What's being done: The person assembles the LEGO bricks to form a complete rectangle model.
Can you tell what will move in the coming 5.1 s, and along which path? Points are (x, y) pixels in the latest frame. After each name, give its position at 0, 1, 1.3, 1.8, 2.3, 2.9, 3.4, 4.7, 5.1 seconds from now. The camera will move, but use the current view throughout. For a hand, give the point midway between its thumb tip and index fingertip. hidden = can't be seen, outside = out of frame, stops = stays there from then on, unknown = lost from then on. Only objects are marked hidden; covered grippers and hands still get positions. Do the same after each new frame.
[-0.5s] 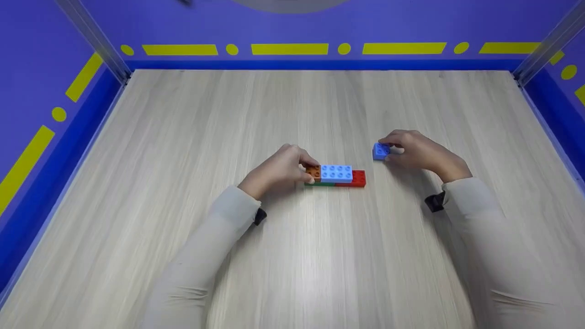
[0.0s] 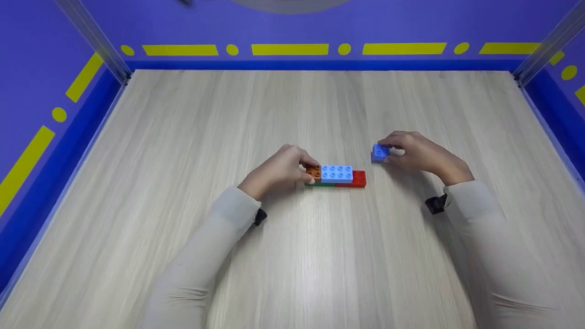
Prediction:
small dark blue square brick: (380, 153) (370, 159) (368, 161) (365, 165) (363, 169) (361, 172) stops
right hand: (386, 155) (376, 163) (374, 166) (369, 169) (367, 173) (365, 178) stops

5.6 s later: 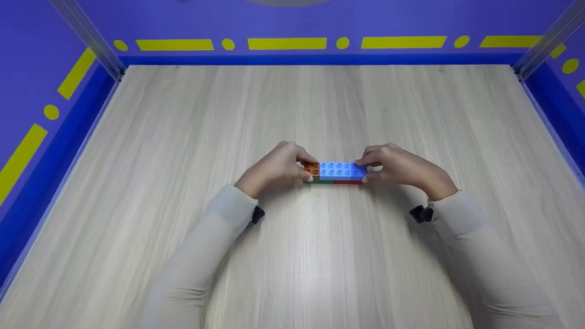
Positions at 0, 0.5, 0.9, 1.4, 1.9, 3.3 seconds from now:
small dark blue square brick: (359, 171) (358, 170) (359, 171) (359, 170) (357, 164) (355, 142)
multicolored LEGO brick assembly: (335, 173) (335, 173) (335, 173) (335, 173) (333, 167) (333, 147)
left hand: (318, 175) (318, 175) (318, 175) (319, 174) (318, 165) (315, 142)
right hand: (362, 177) (363, 178) (362, 177) (361, 176) (362, 167) (359, 142)

